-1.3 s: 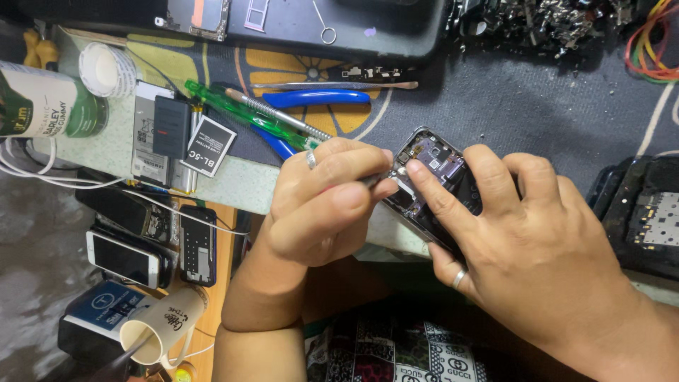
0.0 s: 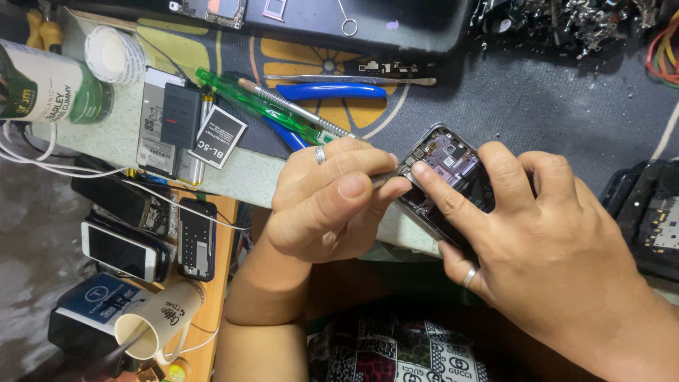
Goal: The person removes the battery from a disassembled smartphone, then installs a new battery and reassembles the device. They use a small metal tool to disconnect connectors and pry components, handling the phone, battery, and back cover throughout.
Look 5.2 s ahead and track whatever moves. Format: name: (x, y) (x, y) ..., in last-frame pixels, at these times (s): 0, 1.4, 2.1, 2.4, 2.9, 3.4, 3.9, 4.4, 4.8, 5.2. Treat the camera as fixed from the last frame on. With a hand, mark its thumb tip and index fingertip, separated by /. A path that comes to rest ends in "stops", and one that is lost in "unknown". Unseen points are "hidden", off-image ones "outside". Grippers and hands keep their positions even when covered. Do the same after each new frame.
opened smartphone chassis: (467, 196) (474, 216) (507, 249) (507, 249) (507, 249) (502, 224) (498, 212) (498, 215) (513, 225) (513, 225)
red-capped precision screwdriver: (378, 180) (330, 180) (329, 181) (329, 174) (323, 169) (332, 163) (329, 163) (332, 164) (336, 157) (327, 161)
left hand: (411, 182)/(375, 162) (371, 175)/(269, 170) (368, 162)/(249, 172) (367, 164)/(257, 161) (367, 157)/(254, 154) (369, 154)/(259, 149) (370, 149)/(262, 148) (373, 155)/(264, 150) (380, 148)/(271, 140) (368, 151)/(249, 149)
right hand: (451, 245)/(420, 170) (442, 227)/(447, 147) (524, 127)/(467, 100) (619, 103)/(580, 64) (466, 167)/(469, 158) (484, 157)/(482, 157) (499, 135)/(496, 125) (499, 158)/(494, 154) (525, 92)/(536, 68) (461, 160)/(430, 139)

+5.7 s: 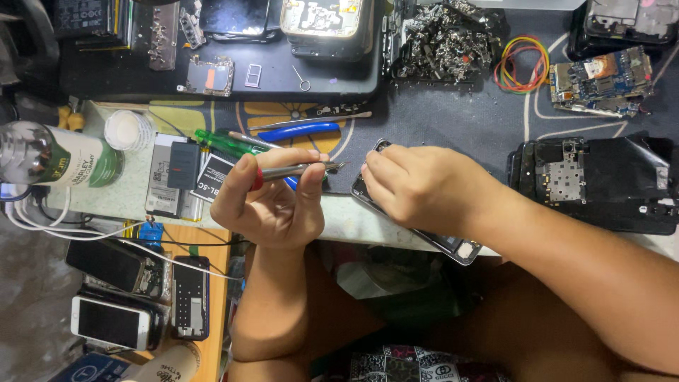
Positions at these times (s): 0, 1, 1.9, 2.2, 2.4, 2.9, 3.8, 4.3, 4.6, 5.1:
red-capped precision screwdriver: (292, 171) (289, 171) (279, 162) (307, 178) (334, 216) (352, 204) (114, 74) hidden hidden hidden
tiny black phone component: hidden hidden (380, 132) (374, 133) (369, 141) (366, 132) hidden hidden hidden hidden
left hand: (318, 167)/(245, 161) (316, 165)/(242, 158) (309, 157)/(234, 146) (322, 150)/(310, 135) (354, 161)/(353, 145) (342, 152)/(348, 135) (143, 56)/(132, 57) (342, 317)/(348, 300) (365, 355)/(381, 336) (370, 297)/(393, 275)
right hand: (388, 189)/(374, 169) (385, 190)/(373, 169) (397, 122)/(388, 129) (391, 125)/(384, 131) (387, 132)/(378, 138) (385, 131)/(375, 127) (414, 174)/(425, 158) (453, 234)/(413, 181) (467, 247)/(427, 190) (467, 248)/(453, 216)

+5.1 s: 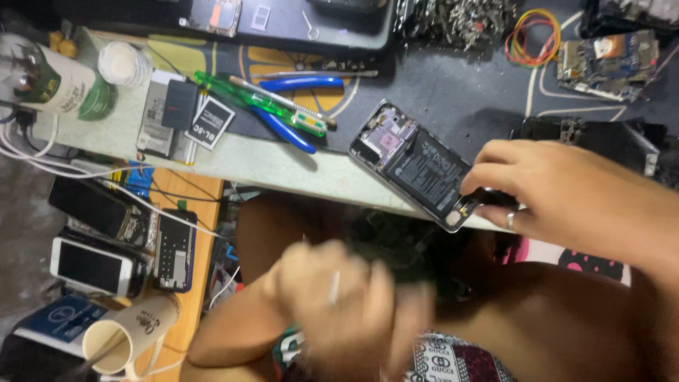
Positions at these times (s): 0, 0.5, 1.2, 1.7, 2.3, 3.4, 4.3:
opened smartphone chassis: (416, 166) (425, 158) (425, 162) (424, 159) (416, 159) (409, 145) (410, 138)
red-capped precision screwdriver: hidden (379, 214) (374, 222) (380, 214) (372, 201) (326, 121) (384, 81)
left hand: (375, 257)/(401, 236) (367, 192)/(385, 165) (371, 187)/(387, 167) (379, 179)/(388, 161) (387, 178)/(382, 160) (346, 115)/(317, 109) (239, 61)/(234, 47)
right hand: (477, 219)/(465, 186) (499, 180)/(489, 168) (420, 127)/(422, 119) (425, 131)/(424, 125) (424, 122)/(434, 116) (434, 177)/(424, 115) (442, 194)/(419, 128)

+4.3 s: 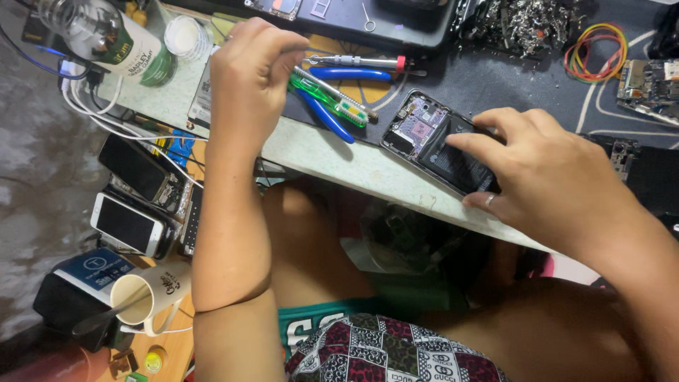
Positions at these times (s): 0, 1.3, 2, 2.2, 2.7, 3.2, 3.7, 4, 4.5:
opened smartphone chassis: (448, 147) (461, 146) (446, 139) (439, 139) stops
red-capped precision screwdriver: (359, 62) (359, 62) (359, 62) (359, 62) (409, 90) (403, 74) (392, 77) stops
flat metal pry tool: (366, 70) (338, 58) (382, 36) (358, 62) (347, 59) (281, 77) (275, 67) (268, 76) (338, 150)
left hand: (300, 53)/(299, 40) (414, 81)/(406, 88) (383, 23)/(382, 18) (354, 42)/(345, 42) (367, 70)/(367, 55) (316, 75)/(310, 60) (317, 73)/(297, 49) (333, 84)/(304, 61) (378, 153)/(362, 140)
right hand: (471, 206)/(458, 139) (480, 194)/(464, 148) (460, 192)/(451, 129) (449, 186)/(453, 125) (444, 114)/(434, 105) (457, 104)/(437, 97) (434, 92)/(418, 81) (452, 136)/(446, 108) (455, 201)/(459, 154)

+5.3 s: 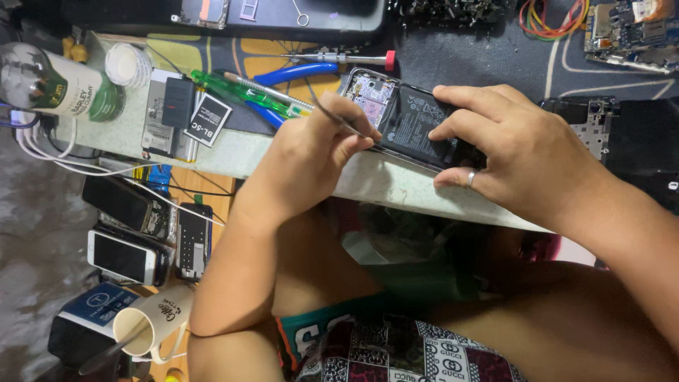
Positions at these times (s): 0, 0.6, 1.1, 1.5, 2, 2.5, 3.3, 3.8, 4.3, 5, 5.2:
large black phone battery: (422, 126) (422, 126) (425, 128) (424, 129) (425, 129) (428, 132) (474, 53) (415, 46) (338, 114) (407, 32) (400, 33)
flat metal pry tool: (339, 119) (345, 219) (346, 216) (352, 217) (360, 216) (360, 214) (361, 213) (273, 195) (300, 199) (160, 136) (172, 114)
left hand: (364, 137)/(353, 118) (365, 194)/(364, 184) (362, 198)/(360, 188) (373, 188)/(351, 202) (380, 183)/(361, 194) (382, 180)/(363, 190) (375, 183)/(374, 181) (325, 158)/(323, 157) (330, 152)/(323, 151) (181, 112)/(173, 113) (188, 105)/(158, 97)
right hand: (440, 183)/(445, 135) (449, 183)/(455, 136) (446, 186)/(454, 139) (445, 186)/(453, 137) (445, 185)/(456, 135) (445, 178)/(445, 123) (515, 58)/(497, 51) (464, 62)/(456, 15) (364, 149)/(346, 117) outside/(396, 35) outside/(384, 23)

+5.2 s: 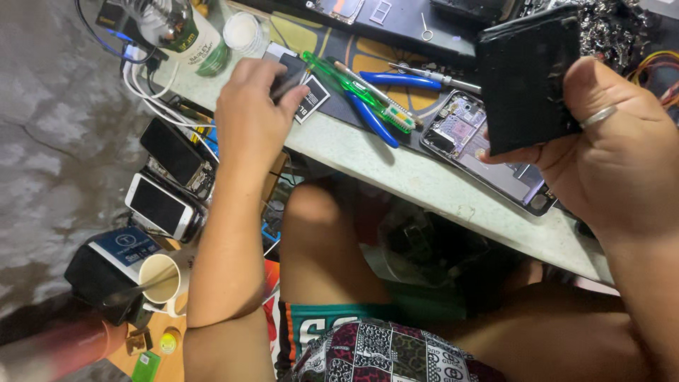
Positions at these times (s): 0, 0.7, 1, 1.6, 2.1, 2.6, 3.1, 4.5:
opened smartphone chassis: (490, 153) (490, 153) (490, 153) (490, 153) (490, 153) (490, 153) (490, 153) (502, 185)
large black phone battery: (530, 82) (527, 87) (512, 84) (456, 138) (312, 75) (269, 77) (279, 77) (279, 77)
flat metal pry tool: (286, 87) (328, 135) (324, 131) (391, 161) (271, 105) (253, 102) (405, 214) (465, 256)
small dark gray battery: (289, 72) (320, 92) (316, 88) (309, 103) stops
left hand: (303, 85)/(282, 70) (326, 116)/(317, 98) (343, 121)/(334, 98) (409, 201)/(440, 158) (313, 124)/(282, 101) (279, 104)/(248, 85) (400, 177)/(416, 169) (480, 231)/(505, 220)
right hand: (590, 60)/(523, 70) (581, 63)/(520, 76) (552, 99)/(510, 87) (492, 175)/(480, 143) (543, 153)/(542, 117) (516, 220)/(516, 199) (536, 206)/(542, 194) (510, 150)/(512, 120)

